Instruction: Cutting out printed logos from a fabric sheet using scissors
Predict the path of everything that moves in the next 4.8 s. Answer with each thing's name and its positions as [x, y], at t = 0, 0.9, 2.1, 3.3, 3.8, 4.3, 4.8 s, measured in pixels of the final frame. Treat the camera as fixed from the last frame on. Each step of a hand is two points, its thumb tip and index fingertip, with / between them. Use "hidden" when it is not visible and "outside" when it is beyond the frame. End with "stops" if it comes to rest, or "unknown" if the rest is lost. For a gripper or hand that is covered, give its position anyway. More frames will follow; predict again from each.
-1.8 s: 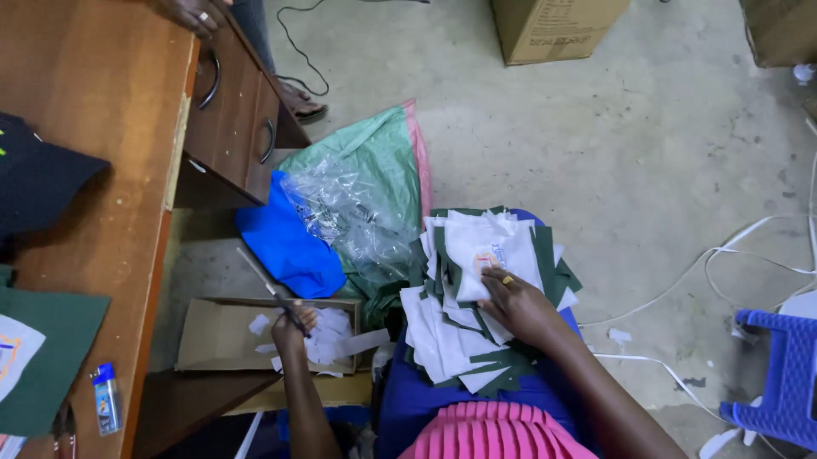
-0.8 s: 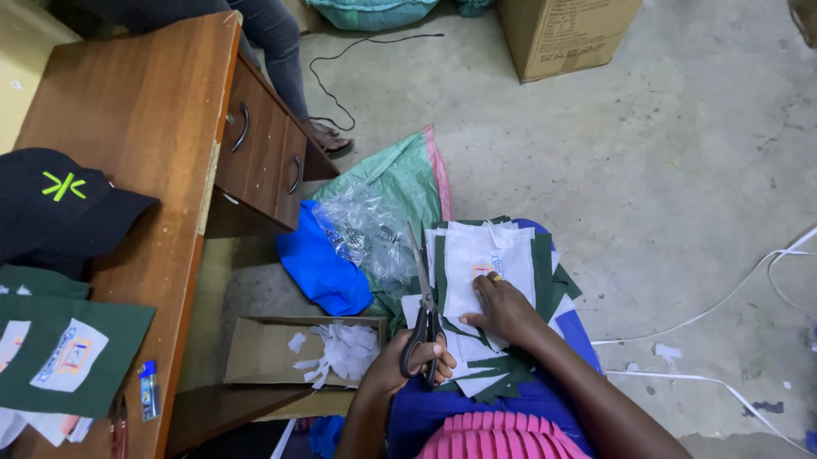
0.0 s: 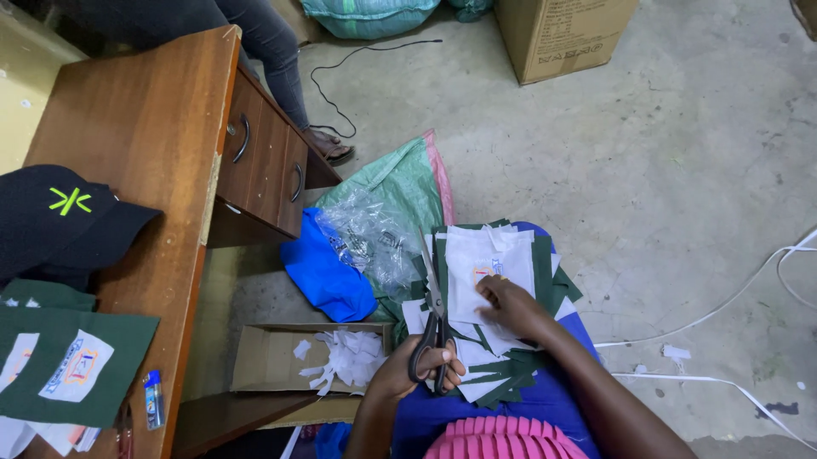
black-handled scissors: [437, 312] [443, 264] [446, 261] [442, 367] [453, 363] [455, 356] [451, 342]
thin green fabric strip: hidden hidden [480, 332] [522, 273] stops
left hand: [451, 352]/[456, 358] [448, 296]/[438, 296] [445, 292]/[438, 292] [429, 412]/[431, 428] [451, 402]/[456, 424] [457, 398]/[458, 416] [452, 381]/[453, 398]
right hand: [477, 309]/[481, 294] [457, 317]/[472, 297] [467, 309]/[482, 303] [470, 283]/[472, 302] stops

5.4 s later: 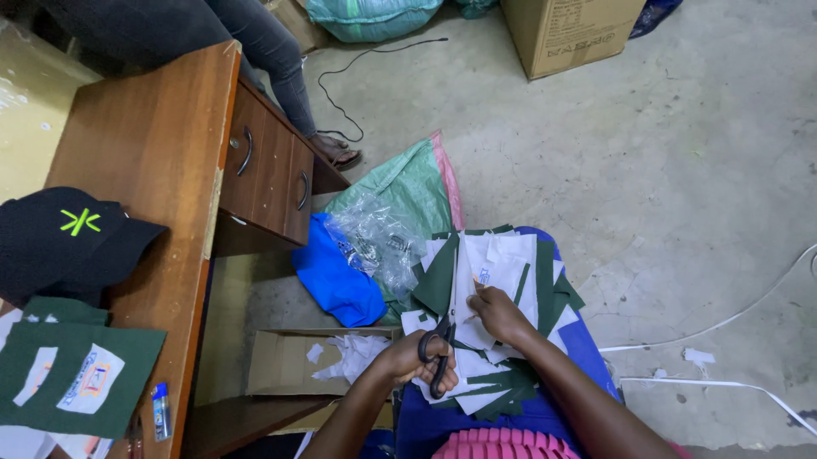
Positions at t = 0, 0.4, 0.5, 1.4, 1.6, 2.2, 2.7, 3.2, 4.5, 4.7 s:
black-handled scissors: [449, 321] [447, 309] [442, 289] [408, 231] [443, 284] [428, 275] [424, 380] [436, 379] [397, 265] [421, 249]
green and white fabric piece with logo: [480, 280] [478, 280] [471, 280] [452, 279] [461, 306] [468, 319] [465, 319] [465, 317] [468, 308] [466, 310]
left hand: [448, 352]/[454, 368] [452, 324]/[458, 340] [446, 305]/[451, 321] [417, 260]/[414, 261] [431, 309]/[427, 308] [440, 305]/[432, 298] [413, 430]/[414, 437] [436, 428]/[439, 442] [423, 293]/[425, 299] [435, 270]/[425, 264]
right hand: [469, 294]/[483, 315] [471, 302]/[471, 318] [468, 304]/[463, 306] [487, 309]/[483, 310] [468, 308]/[459, 307] [460, 311]/[472, 326] [465, 309]/[474, 305] [459, 307]/[476, 296] [463, 330]/[459, 323] [475, 321]/[472, 316]

